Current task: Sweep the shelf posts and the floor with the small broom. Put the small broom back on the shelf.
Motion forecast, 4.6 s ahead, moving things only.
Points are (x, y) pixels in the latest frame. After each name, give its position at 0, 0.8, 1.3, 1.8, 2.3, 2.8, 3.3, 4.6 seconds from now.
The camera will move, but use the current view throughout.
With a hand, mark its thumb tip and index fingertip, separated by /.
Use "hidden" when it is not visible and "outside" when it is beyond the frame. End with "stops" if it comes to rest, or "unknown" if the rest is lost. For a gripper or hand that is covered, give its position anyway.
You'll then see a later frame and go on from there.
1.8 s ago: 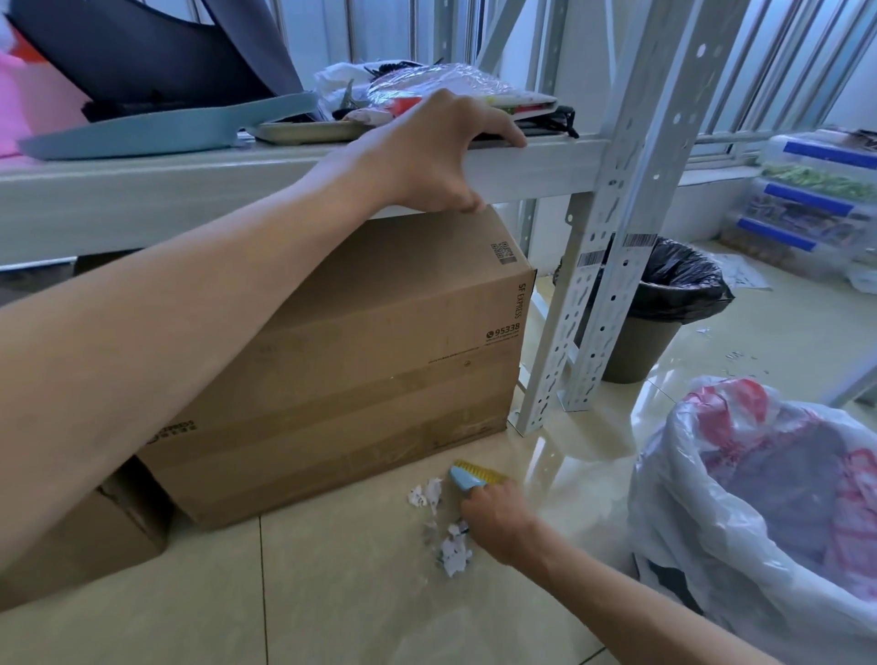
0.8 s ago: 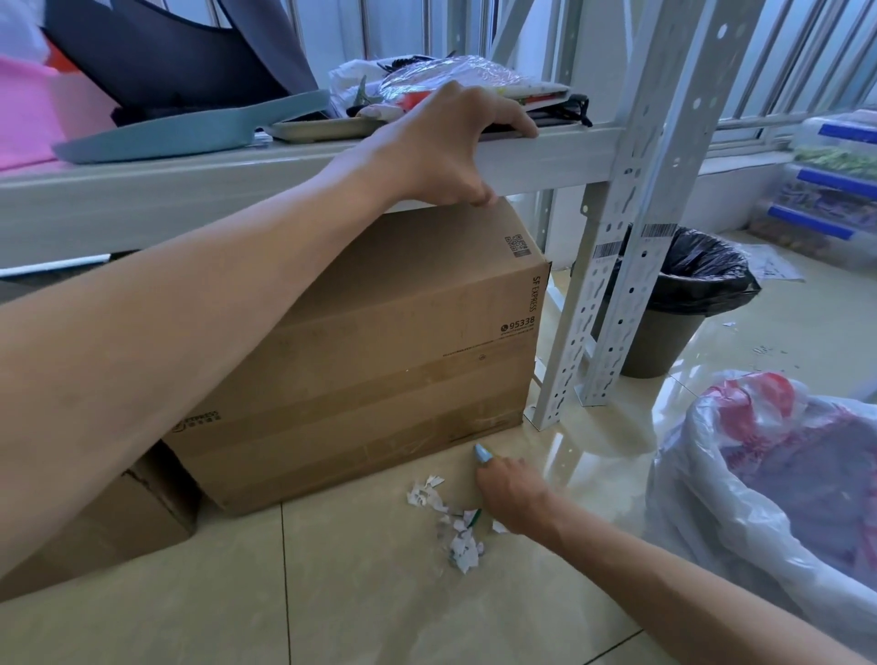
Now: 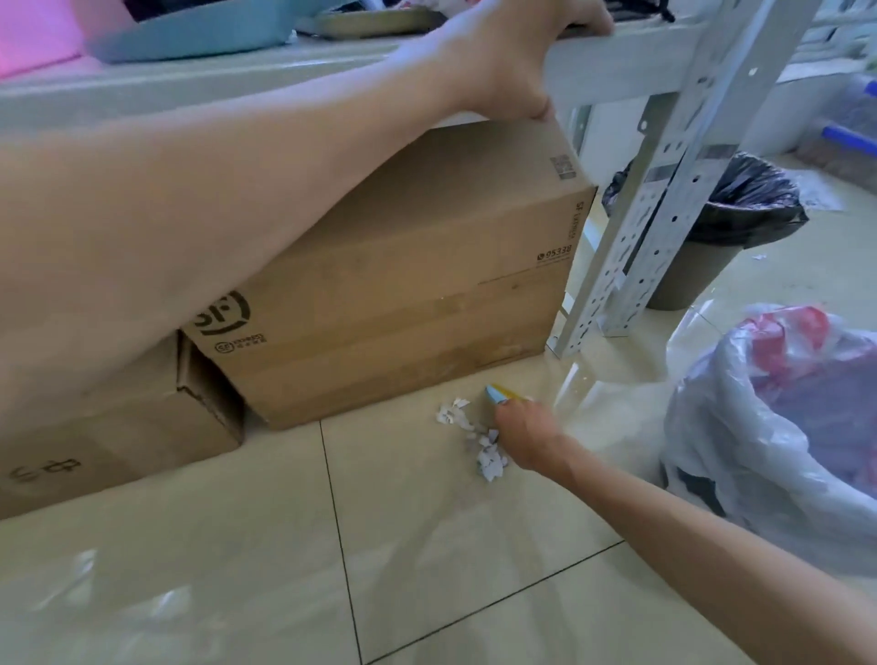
small blue broom with yellow bristles: (500, 395) (486, 383) (461, 423) (478, 441) (482, 438) (492, 423) (519, 402) outside
left hand: (563, 103)/outside (553, 105)/(604, 11) (553, 104)/(607, 8) (558, 100)/outside (557, 106)/(608, 8) (557, 103)/(608, 8) (541, 101)/(597, 28) outside
right hand: (518, 427)/(505, 420) (503, 385)/(510, 396) (492, 446)/(483, 437) (523, 433)/(506, 434) (516, 463)/(510, 469) (516, 432)/(519, 448) (559, 405)/(555, 434) outside

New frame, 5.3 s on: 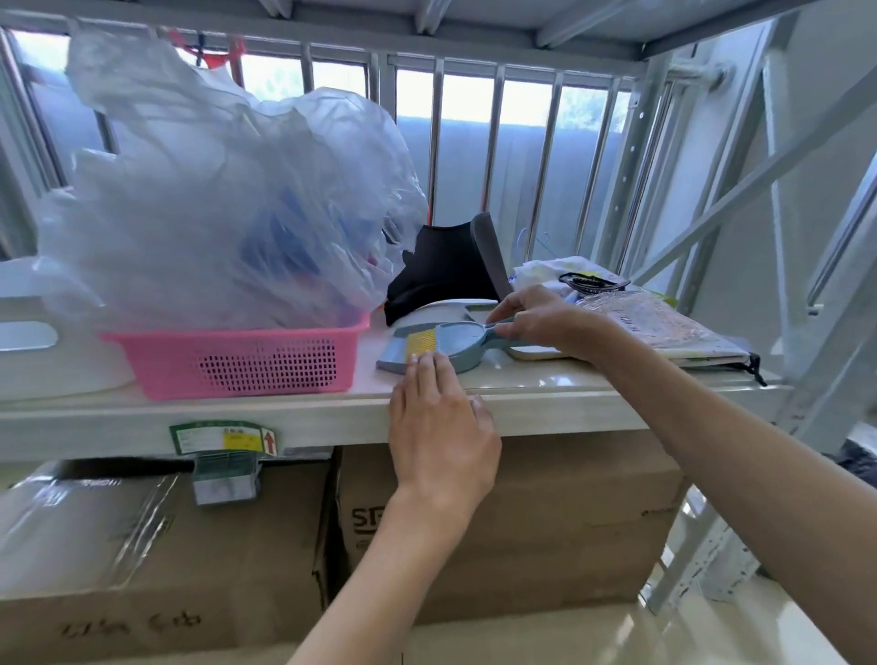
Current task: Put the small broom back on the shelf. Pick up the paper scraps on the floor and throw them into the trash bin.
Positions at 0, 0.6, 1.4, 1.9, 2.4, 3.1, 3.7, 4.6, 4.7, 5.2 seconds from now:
left hand: (474, 382)/(430, 334) (477, 383)/(433, 337) (579, 421)/(574, 360) (658, 528)/(657, 471) (604, 642)/(604, 588) outside outside outside outside outside
right hand: (492, 328)/(487, 326) (530, 334)/(505, 329) (615, 325)/(599, 316) (800, 490)/(771, 482) (746, 651)/(728, 647) outside outside outside outside outside

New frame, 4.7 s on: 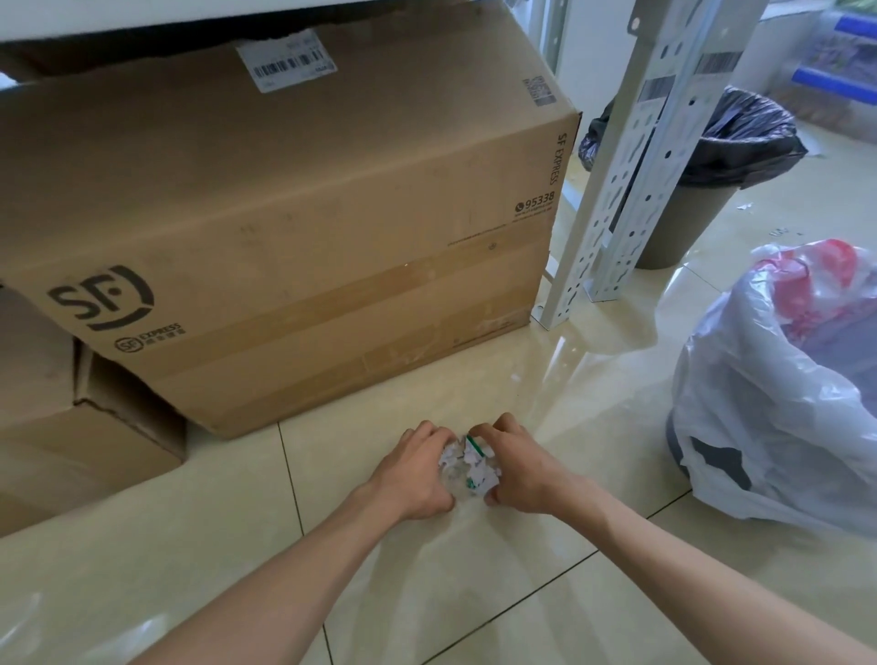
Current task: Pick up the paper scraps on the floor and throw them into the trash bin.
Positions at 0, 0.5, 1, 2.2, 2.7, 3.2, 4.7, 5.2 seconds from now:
white paper scraps: (469, 466) (468, 464) (465, 462) (656, 260) outside hidden (467, 458) hidden
left hand: (452, 492)/(456, 433) (447, 470)/(457, 470) (442, 463)/(447, 464) (568, 297)/(579, 299) (808, 291)/(812, 292) (862, 315)/(866, 273) (454, 463)/(470, 444) (449, 457)/(455, 459)
right hand: (485, 494)/(469, 428) (487, 462)/(475, 450) (501, 455)/(501, 456) (705, 266)/(714, 280) outside outside (475, 476)/(471, 455) (504, 458)/(494, 462)

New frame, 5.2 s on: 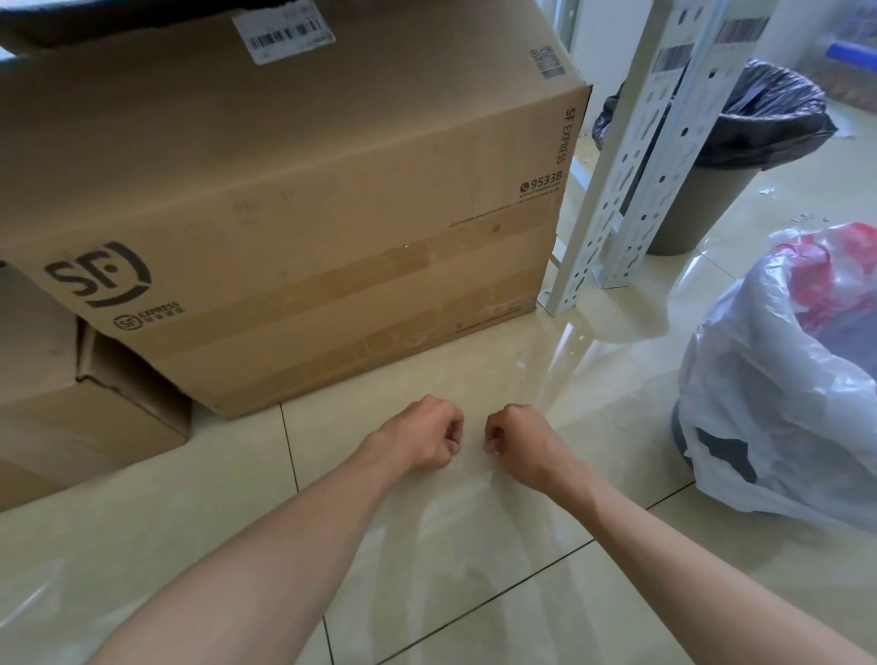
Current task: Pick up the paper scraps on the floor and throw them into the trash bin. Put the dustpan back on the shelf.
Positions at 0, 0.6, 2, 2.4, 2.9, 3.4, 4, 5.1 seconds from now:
trash bin with white and red bag: (787, 377) (787, 377) (787, 377) (787, 377) (787, 377) (787, 377) (796, 381) (730, 282)
left hand: (449, 442)/(454, 444) (439, 422)/(449, 428) (444, 435)/(455, 429) (466, 341)/(477, 339) (611, 244)/(627, 251) outside (757, 288)/(748, 277) (547, 6)/(519, 11)
right hand: (504, 445)/(494, 448) (519, 448)/(512, 450) (514, 441)/(512, 442) (551, 383)/(555, 373) (734, 225)/(749, 216) outside outside (777, 74)/(784, 93)

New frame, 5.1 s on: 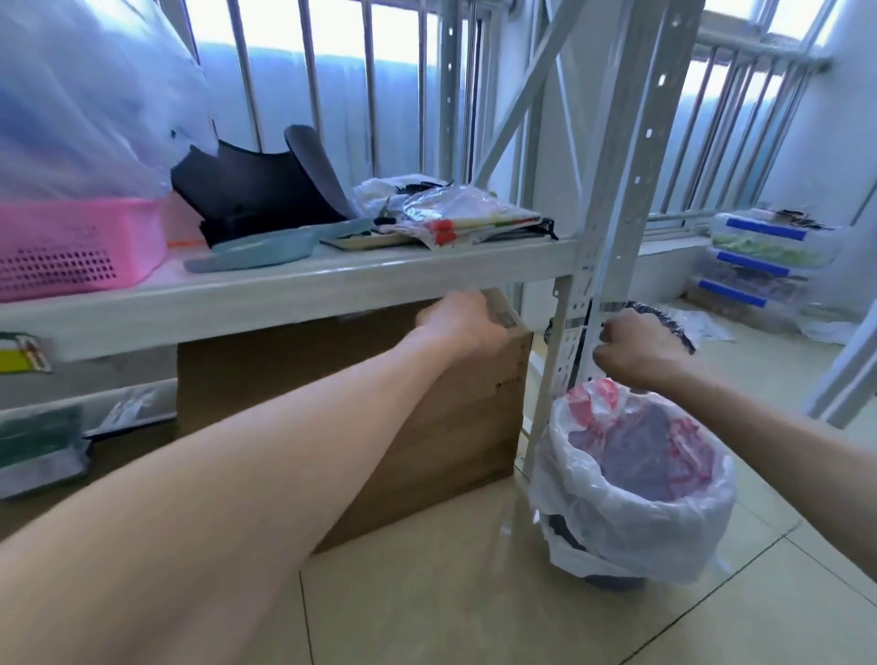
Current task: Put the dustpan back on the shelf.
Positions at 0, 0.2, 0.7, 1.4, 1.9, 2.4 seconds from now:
small blue broom with yellow bristles: (267, 240) (267, 240) (267, 240) (267, 240) (291, 221) (290, 223)
blue dustpan: (263, 252) (263, 252) (263, 252) (263, 252) (293, 238) (295, 242)
left hand: (501, 327)/(489, 323) (468, 268)/(461, 264) (296, 193)/(300, 173) (283, 216)/(287, 203) (286, 230)/(291, 226) (284, 231)/(301, 218)
right hand: (609, 352)/(614, 361) (570, 290)/(573, 296) (443, 188)/(440, 199) (385, 184)/(375, 197) (332, 214)/(325, 224) (338, 222)/(336, 221)

